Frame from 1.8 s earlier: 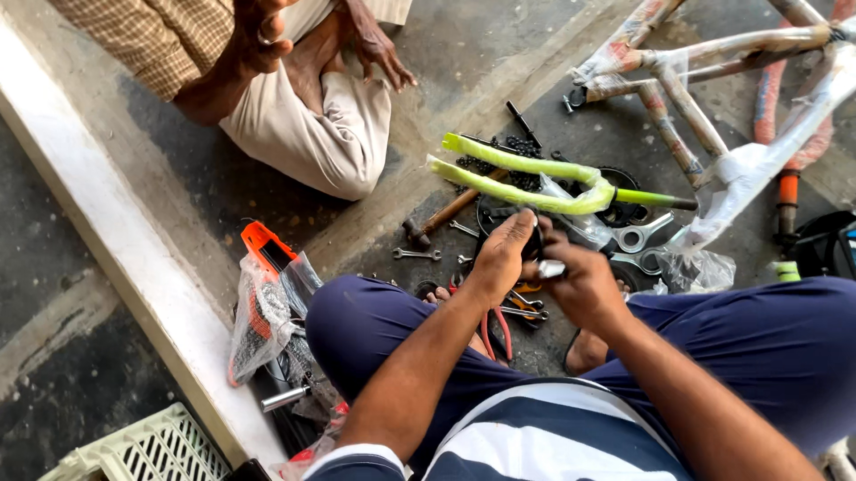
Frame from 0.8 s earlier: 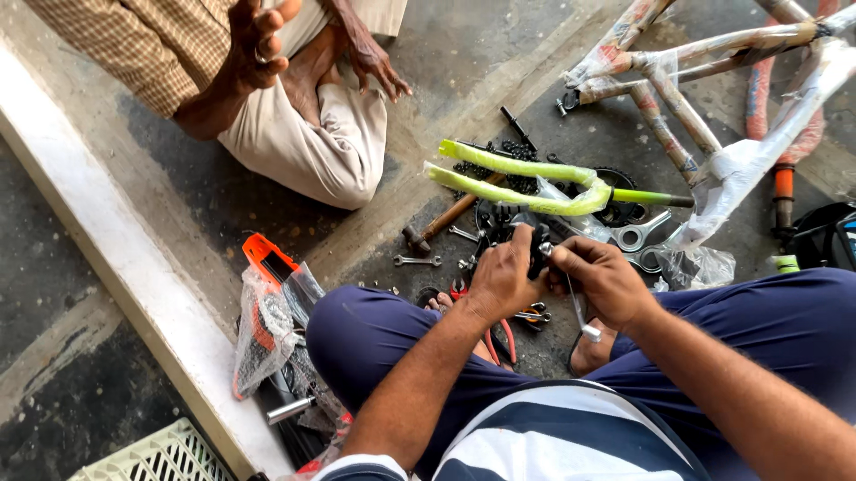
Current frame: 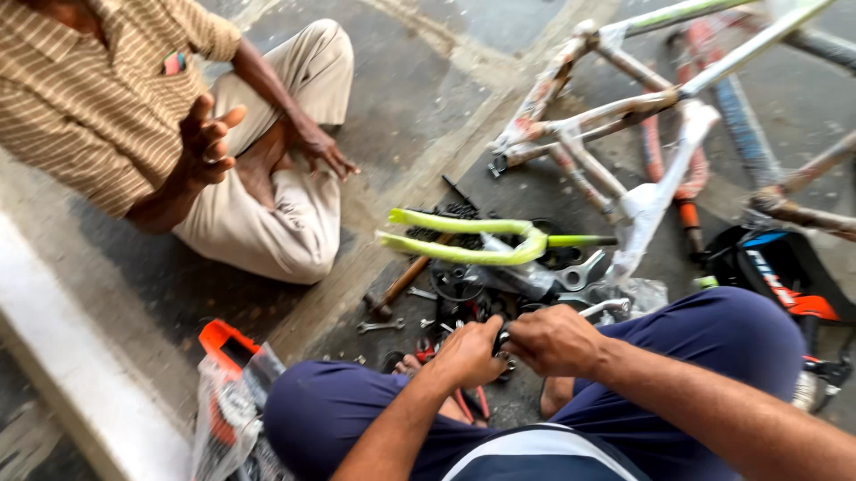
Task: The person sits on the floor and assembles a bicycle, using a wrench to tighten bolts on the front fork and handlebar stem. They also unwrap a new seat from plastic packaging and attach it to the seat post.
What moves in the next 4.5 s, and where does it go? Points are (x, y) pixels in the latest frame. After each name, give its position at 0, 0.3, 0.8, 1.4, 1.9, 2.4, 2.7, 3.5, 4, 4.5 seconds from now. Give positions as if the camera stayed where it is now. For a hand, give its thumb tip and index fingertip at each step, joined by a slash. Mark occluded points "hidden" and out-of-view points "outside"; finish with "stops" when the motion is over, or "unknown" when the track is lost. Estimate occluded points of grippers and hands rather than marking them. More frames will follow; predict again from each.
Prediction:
black caliper brake: (503, 341) (498, 333) (490, 319) (492, 310) (474, 320) (465, 301) (466, 304) (460, 302) (473, 306) (458, 303)
bent silver socket wrench: (578, 315) (549, 299) (549, 320) (519, 311) (521, 312) (493, 305) (491, 312) (543, 258) (517, 308) (528, 263)
left hand: (502, 363)/(494, 334) (495, 375)/(494, 355) (510, 340)/(489, 313) (517, 344)/(505, 304) (457, 290)/(475, 294) (447, 282)/(474, 280) (450, 287)/(475, 283) (455, 284)/(469, 278) (469, 286)/(476, 285) (465, 289)/(470, 288)
right hand: (510, 351)/(527, 342) (531, 372)/(529, 355) (509, 339)/(492, 308) (492, 322)/(493, 286) (492, 331)/(476, 294) (477, 321)/(471, 294) (480, 323)/(473, 295) (490, 314)/(498, 303) (483, 312)/(489, 310) (482, 312)/(493, 302)

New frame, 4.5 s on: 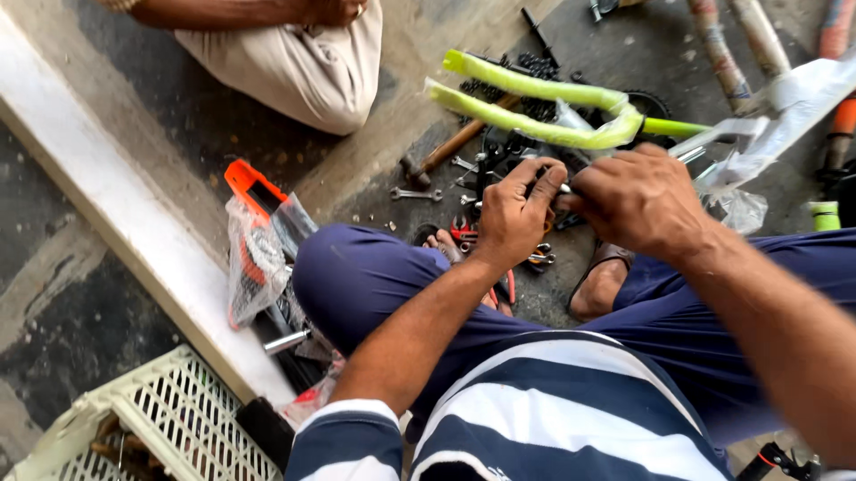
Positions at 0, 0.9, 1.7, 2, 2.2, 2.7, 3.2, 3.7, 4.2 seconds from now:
black caliper brake: (542, 187) (540, 152) (558, 152) (554, 173) (558, 178) (564, 202) (569, 222) (582, 222) (574, 226)
bent silver socket wrench: (655, 154) (541, 196) (595, 200) (595, 226) (594, 255) (691, 219) (688, 117) (642, 233) (716, 142)
left hand: (558, 172)/(559, 171) (557, 196)/(541, 176) (539, 165)/(511, 121) (560, 192)/(551, 120) (556, 179)/(563, 132) (572, 228)/(586, 161) (572, 254)/(605, 194) (582, 233)/(608, 198) (577, 249)/(605, 203)
right hand: (568, 204)/(585, 194) (533, 217)/(539, 209) (576, 190)/(572, 177) (569, 217)/(572, 194) (570, 237)/(600, 191) (619, 225)/(632, 212) (642, 220)/(600, 204) (602, 219)/(613, 216) (660, 234)/(621, 225)

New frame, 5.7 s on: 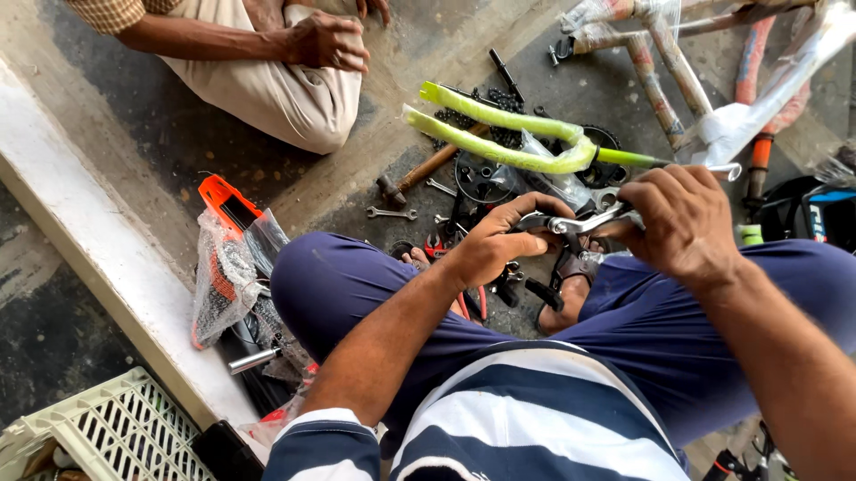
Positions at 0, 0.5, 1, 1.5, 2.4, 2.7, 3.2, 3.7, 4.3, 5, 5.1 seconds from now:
black caliper brake: (551, 238) (539, 225) (476, 171) (504, 192) (489, 186) (489, 186) (493, 188) stops
bent silver socket wrench: (635, 200) (592, 211) (544, 197) (507, 248) stops
left hand: (540, 246)/(570, 215) (532, 230)/(552, 202) (480, 180)/(476, 147) (495, 193)/(500, 163) (490, 170)/(493, 148) (492, 171)/(491, 148) (491, 171)/(489, 148) (490, 171)/(487, 147) (491, 172)/(488, 150) (492, 180)/(496, 161) (492, 179)/(496, 161)
right hand: (594, 228)/(623, 195) (573, 222)/(593, 208) (551, 190)/(549, 212) (511, 213)/(505, 197) (527, 185)/(523, 192) (529, 180)/(521, 188) (526, 179)/(516, 186) (523, 186)/(513, 181) (517, 182)/(508, 182) (518, 193)/(513, 190) (518, 192)/(512, 189)

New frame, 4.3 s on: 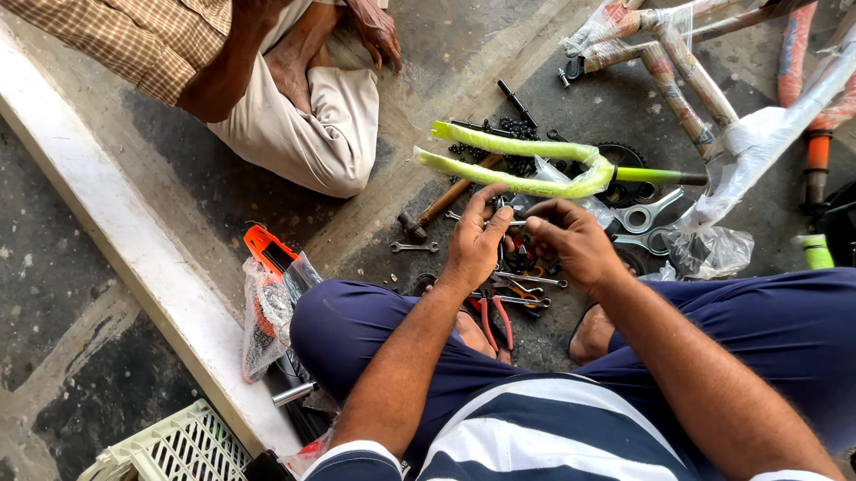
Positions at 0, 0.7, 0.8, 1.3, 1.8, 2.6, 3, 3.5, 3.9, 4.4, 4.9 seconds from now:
black caliper brake: (508, 222) (517, 227) (517, 226) (514, 223) (517, 220) (449, 243) (419, 328) (381, 347) (426, 321) (446, 328) (438, 333)
clear plastic bag of small parts: hidden hidden hidden hidden hidden hidden (276, 372) (276, 372) (276, 372) (326, 344) (329, 386)
left hand: (507, 210)/(505, 187) (508, 217)/(513, 197) (508, 216)/(513, 197) (505, 213)/(508, 193) (500, 214)/(502, 195) (465, 244)/(453, 218) (453, 340)/(433, 295) (393, 394)/(358, 346) (283, 319)/(274, 320) (333, 349)/(327, 344) (349, 384)/(349, 380)
right hand: (535, 216)/(528, 215) (537, 227)/(533, 224) (537, 226)/(531, 222) (552, 215)/(543, 207) (545, 220)/(537, 210) (522, 239)/(512, 226) (513, 245)/(516, 256) (517, 256)/(519, 264) (517, 256)/(519, 266) (533, 274)/(537, 285) (526, 268)/(530, 280)

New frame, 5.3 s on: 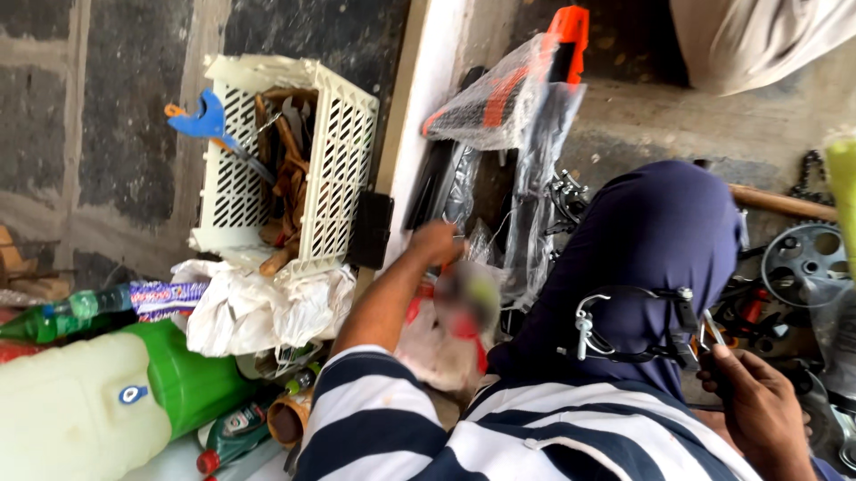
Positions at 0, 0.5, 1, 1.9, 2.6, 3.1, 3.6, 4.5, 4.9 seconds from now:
black caliper brake: (639, 327) (654, 327) (638, 318) (624, 346) (644, 314) stops
black and orange mudguard in plastic sleeve: (448, 180) (448, 180) (448, 180) (457, 197) (470, 184) outside outside (560, 93) (473, 170)
clear plastic bag of small parts: (471, 287) (489, 312) stops
left hand: (465, 247)/(455, 237) (449, 224)/(414, 192) (436, 273)/(396, 229) (441, 203)/(436, 188) (443, 232)/(445, 227) (546, 49)/(550, 32) outside (449, 118)/(439, 125) (484, 179)/(471, 174)
right hand: (724, 350)/(705, 356) (722, 350)/(706, 358) (724, 344)/(708, 352) (720, 376)/(711, 393) (744, 345)/(731, 367) outside outside outside outside

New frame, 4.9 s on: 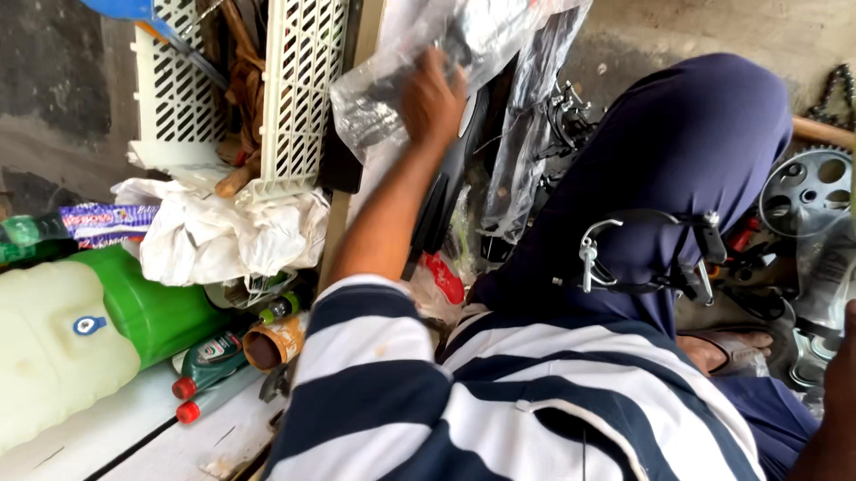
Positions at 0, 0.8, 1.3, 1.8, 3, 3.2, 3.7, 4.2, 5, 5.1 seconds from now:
black and orange mudguard in plastic sleeve: (448, 47) (495, 3) (495, 3) (495, 3) (495, 3) (495, 3) (495, 3) (495, 3) hidden hidden
black mudguard in plastic sleeve: (524, 134) (500, 118) (485, 82) (489, 75) (509, 53) outside outside outside outside outside
left hand: (458, 68)/(443, 61) (478, 150)/(469, 136) (398, 103)/(400, 82) (465, 225)/(466, 221) (460, 133)/(446, 104) (514, 56)/(525, 35) (824, 250)/(821, 245) outside outside outside
right hand: (850, 304)/(830, 309) (806, 285)/(812, 294) (786, 279)/(798, 286) (791, 275)/(793, 286) (764, 233)/(775, 233) (802, 224)/(799, 225) outside outside outside/(843, 240) (819, 255)/(802, 271)

